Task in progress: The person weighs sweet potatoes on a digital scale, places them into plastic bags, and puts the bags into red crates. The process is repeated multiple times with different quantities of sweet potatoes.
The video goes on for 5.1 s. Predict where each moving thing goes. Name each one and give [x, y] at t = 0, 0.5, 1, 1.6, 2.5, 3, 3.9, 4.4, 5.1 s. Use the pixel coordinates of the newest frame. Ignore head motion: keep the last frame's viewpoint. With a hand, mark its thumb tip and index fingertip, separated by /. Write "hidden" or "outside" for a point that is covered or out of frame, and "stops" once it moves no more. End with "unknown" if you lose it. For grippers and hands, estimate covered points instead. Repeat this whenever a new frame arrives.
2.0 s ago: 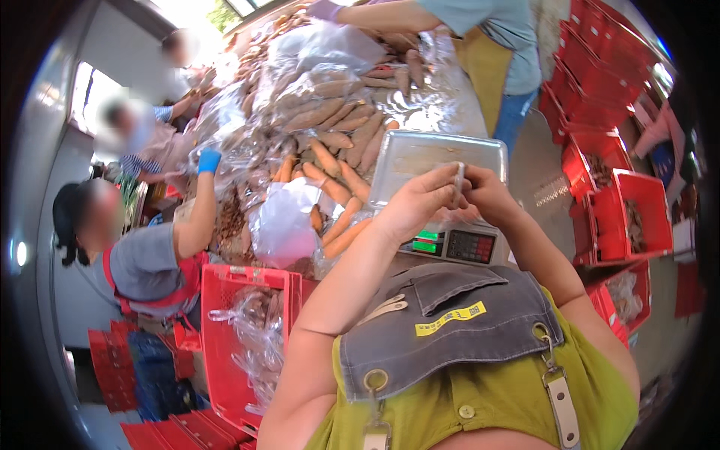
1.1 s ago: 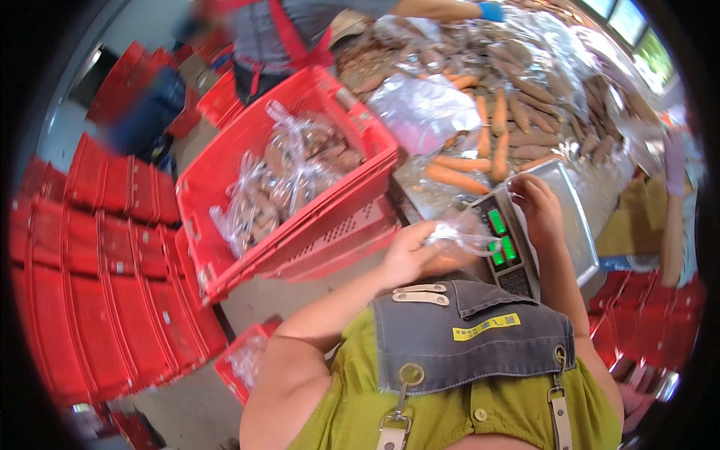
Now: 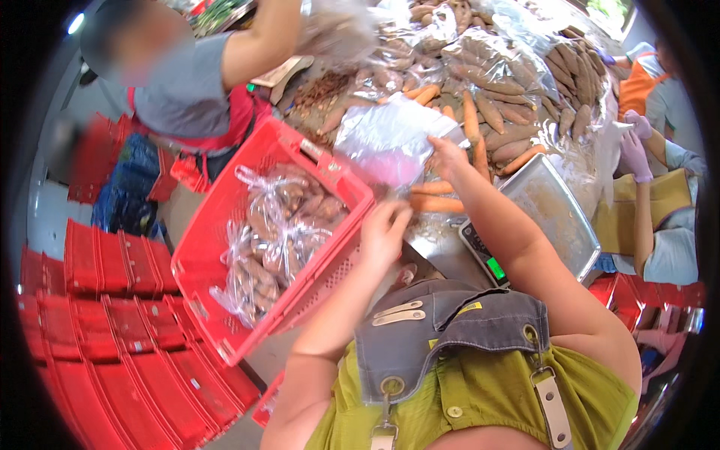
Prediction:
stack of clear plastic bags: [388, 141] [412, 125] [368, 110] [341, 115] stops
clear plastic bag: hidden hidden [296, 92] [350, 142] [414, 123] [534, 207] [546, 237] [533, 205] [568, 357]
long tapered carrot: [470, 116] [470, 116] [470, 116] [470, 116] [470, 116] [470, 116] [470, 116] [485, 96] [542, 223]
left hand: [403, 215]/[401, 210] [422, 132]/[419, 132] [257, 82]/[261, 78] [376, 146]/[370, 141] [451, 147]/[437, 145] [438, 177]/[448, 160] [407, 102]/[405, 96] [478, 109]/[482, 102] [510, 152]/[505, 149]
right hand: [427, 137]/[425, 133] [433, 122]/[436, 110] [365, 107]/[362, 100] [376, 131]/[377, 134] [436, 186]/[440, 162] [579, 239]/[583, 225] [588, 263]/[607, 260] [534, 236]/[546, 224] [562, 388]/[564, 384]

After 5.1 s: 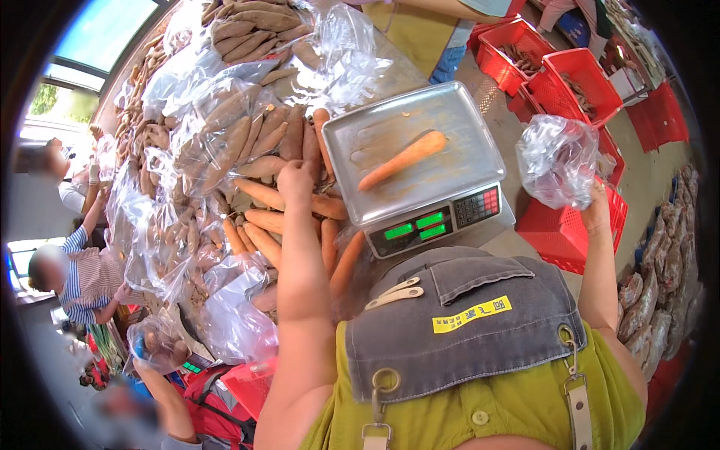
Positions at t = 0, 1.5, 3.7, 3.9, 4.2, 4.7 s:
clear plastic bag: [557, 161] [519, 229] hidden hidden hidden hidden
left hand: [313, 158]/[308, 158] [320, 250]/[315, 247] [331, 159]/[336, 158] [330, 158]/[337, 160] [334, 166]/[332, 173] [286, 154]/[286, 143]
right hand: [585, 182]/[583, 177] [536, 235]/[536, 231] [518, 234]/[518, 229] stops

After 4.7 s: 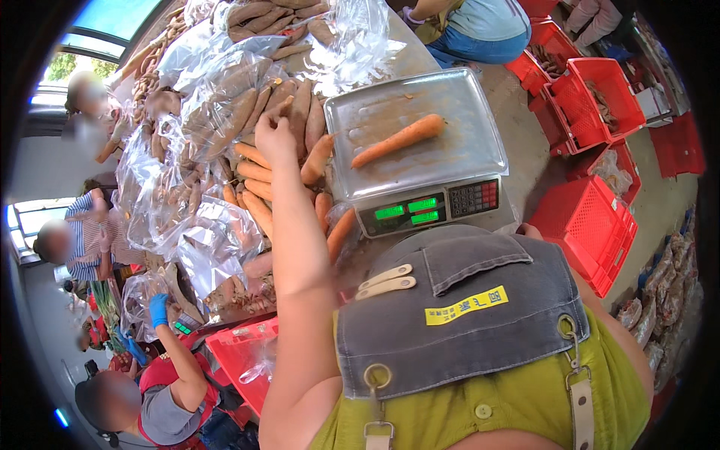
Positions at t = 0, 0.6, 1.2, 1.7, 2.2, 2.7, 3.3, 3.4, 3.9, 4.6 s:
clear plastic bag: hidden [507, 227] [519, 242] [546, 228] [576, 133] [549, 117] [514, 100] [519, 98] [508, 106] [541, 95]
slightly curved carrot: [317, 160] [298, 134] [409, 142] [409, 142] [409, 142] [407, 133] [409, 137] [410, 134] [319, 168] hidden
straight carrot: [254, 155] [254, 155] [254, 155] [254, 155] [254, 155] [254, 155] [254, 155] [254, 155] [267, 160] [377, 135]
left hand: [289, 127]/[289, 116] [313, 153]/[300, 132] [363, 107]/[358, 93] [354, 115]/[347, 104] [400, 118]/[386, 95] [388, 128]/[378, 113] [403, 150]/[398, 143] [395, 151]/[389, 142] [269, 153]/[256, 160] [353, 130]/[342, 127]
right hand: [516, 239]/[516, 233] [510, 245]/[513, 240] [513, 259]/[519, 255] [566, 227]/[565, 225] [623, 162]/[624, 154] [616, 147]/[615, 133] [588, 117]/[586, 105] [590, 117]/[589, 105] [578, 119]/[577, 108] [602, 132]/[601, 121]

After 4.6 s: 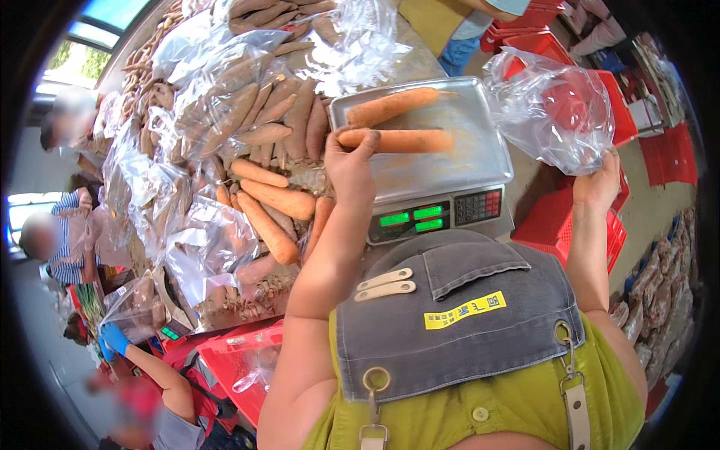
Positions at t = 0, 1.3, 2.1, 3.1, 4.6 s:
clear plastic bag: [549, 110] [501, 175] [502, 188] [492, 150] [446, 167]
long tapered carrot: [391, 106] [391, 106] [407, 96] [493, 150] hidden
straight carrot: [396, 141] [412, 146] [413, 114] [489, 173] hidden
left hand: [366, 133]/[354, 129] [459, 196]/[461, 181] [397, 133]/[392, 85] [473, 183]/[491, 151] [500, 176]/[496, 168]
right hand: [605, 151]/[604, 140] [556, 181]/[550, 173] [531, 244]/[533, 215] [557, 211]/[569, 203] [486, 192]/[461, 131]

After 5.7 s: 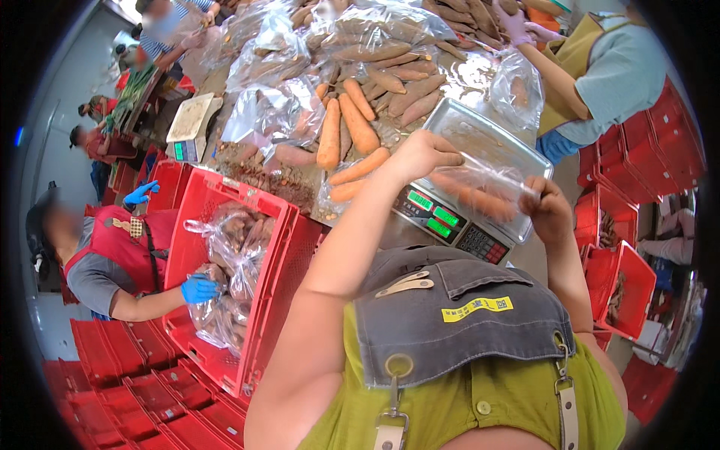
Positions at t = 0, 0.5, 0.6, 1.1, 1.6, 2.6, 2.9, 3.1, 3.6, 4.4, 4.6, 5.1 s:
clear plastic bag: [478, 186] [485, 206] [450, 214] [310, 396] hidden hidden hidden hidden hidden hidden hidden hidden
clear plastic bag: hidden hidden hidden hidden hidden [372, 115] [413, 148] [410, 151] [433, 146] [465, 190] [541, 184] [531, 186]
small carrot: [309, 97] [309, 97] [309, 97] [309, 97] [309, 97] [309, 97] [309, 97] [309, 97] [309, 97] [312, 96] [315, 107] [350, 88]
left hand: [463, 168]/[462, 161] [476, 205]/[467, 188] [427, 216]/[415, 203] [300, 403]/[298, 400] [333, 283]/[332, 278] [398, 141]/[391, 149] [399, 134]/[397, 143] [391, 146]/[392, 148] [435, 185]/[429, 186] [324, 111]/[314, 105] [316, 124]/[304, 120] [364, 102]/[359, 105]
right hand: [531, 200]/[524, 192] [516, 211]/[511, 206] [506, 199]/[494, 187] [409, 221]/[399, 222] [433, 200]/[427, 197] [383, 159]/[389, 140] [441, 155]/[438, 153] [465, 158]/[448, 162] [442, 171]/[442, 172] [515, 178]/[510, 174] [577, 200]/[570, 201] [544, 207]/[555, 202]

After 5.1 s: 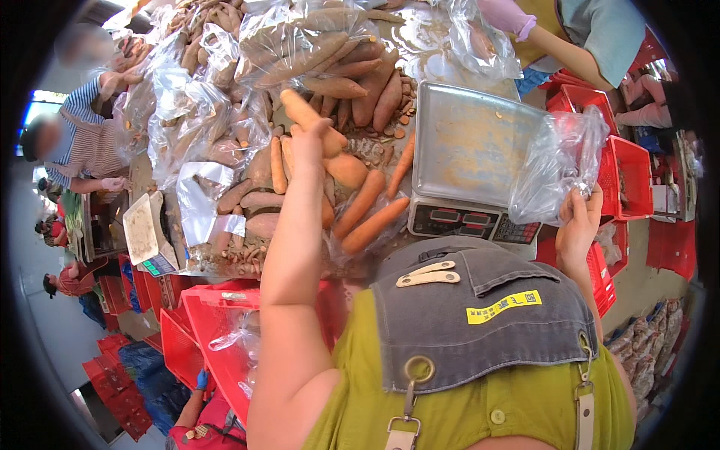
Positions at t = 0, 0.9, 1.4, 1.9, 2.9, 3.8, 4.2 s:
clear plastic bag: [559, 166] [530, 175] [555, 185] [588, 176] [609, 193] [581, 128] [597, 169]
small carrot: [304, 116] [347, 162] [369, 186] [351, 190] [502, 149] [551, 124] [630, 155]
medium carrot: [360, 204] [385, 189] [378, 188] [371, 187] [497, 167] [286, 169] [454, 152]
large thick carrot: [308, 181] [308, 181] [308, 181] [308, 181] [308, 181] [310, 162] [510, 159]
left hand: [329, 125]/[322, 129] [387, 218]/[370, 184] [370, 199]/[346, 181] [364, 202]/[354, 185] [500, 173]/[501, 161] [322, 188]/[298, 144] [491, 159]/[501, 148]
right hand: [580, 189]/[586, 178] [559, 216]/[574, 190] [594, 211]/[605, 192] [617, 207]/[624, 195] [633, 214]/[644, 205] [552, 158]/[558, 144] [620, 187]/[621, 175]

